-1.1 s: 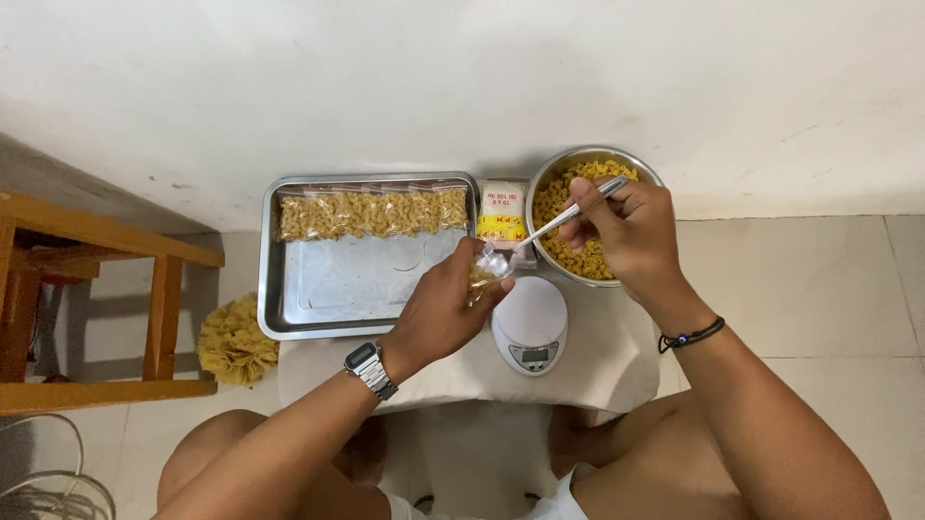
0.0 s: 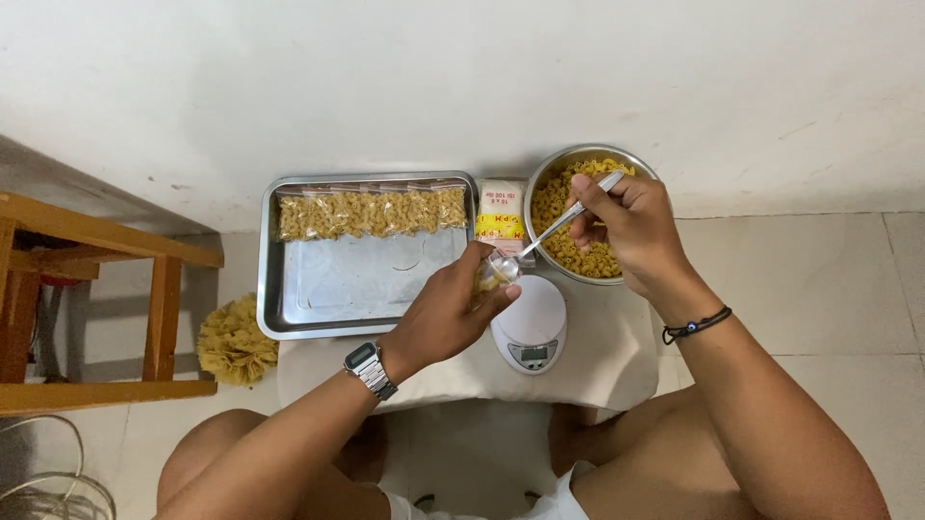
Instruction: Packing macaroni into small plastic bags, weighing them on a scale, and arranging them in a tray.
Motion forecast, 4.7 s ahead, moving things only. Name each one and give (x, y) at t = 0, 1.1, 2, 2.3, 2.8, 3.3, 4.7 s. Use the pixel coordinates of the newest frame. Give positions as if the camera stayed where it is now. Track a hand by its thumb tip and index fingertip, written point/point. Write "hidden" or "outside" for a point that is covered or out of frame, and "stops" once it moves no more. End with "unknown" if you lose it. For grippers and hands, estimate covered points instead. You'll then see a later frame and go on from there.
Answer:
small clear plastic bag of macaroni: (494, 276) (491, 296) (498, 309) (495, 295) (488, 270) (493, 269) (491, 285)
left hand: (519, 291)/(500, 265) (485, 260)/(490, 273) (495, 272)/(498, 289) (488, 264)/(490, 280) (500, 288)/(494, 259) (499, 295)/(485, 246) (492, 293)/(485, 283)
right hand: (577, 175)/(569, 204) (596, 262)/(591, 259) (504, 278)/(516, 291) (513, 275)/(513, 283) (515, 257)/(515, 256) (534, 265)/(534, 263) (499, 306)/(498, 287)

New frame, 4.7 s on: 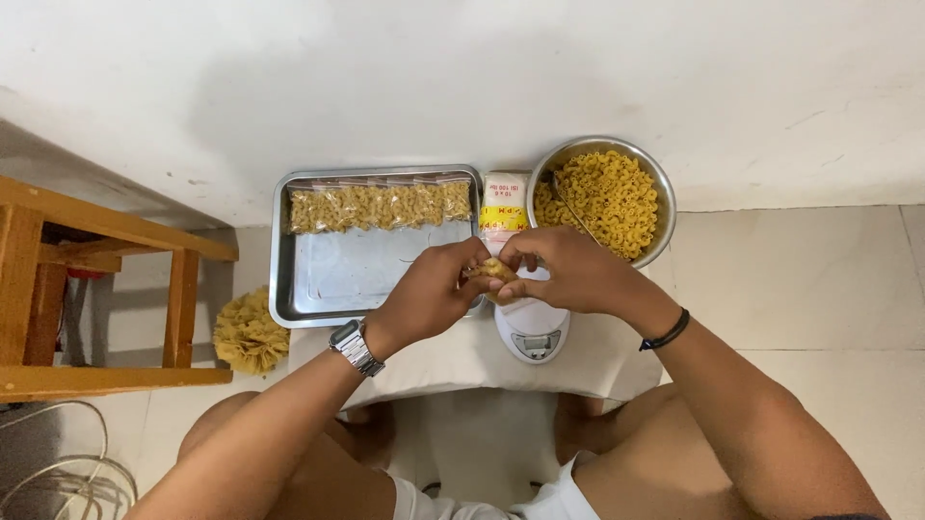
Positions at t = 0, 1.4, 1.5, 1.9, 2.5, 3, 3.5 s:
small clear plastic bag of macaroni: (493, 274) (523, 299) (520, 299) (522, 297) (518, 295) (508, 297) (486, 296)
left hand: (493, 282)/(487, 272) (477, 295)/(484, 265) (480, 295)/(488, 267) (477, 298)/(482, 282) (479, 301)/(478, 292) (475, 308)/(473, 293) (474, 325)/(473, 294)
right hand: (500, 294)/(499, 276) (538, 300)/(538, 296) (539, 292)/(538, 288) (538, 291)/(531, 278) (535, 290)/(532, 290) (519, 305)/(523, 300) (481, 311)/(487, 298)

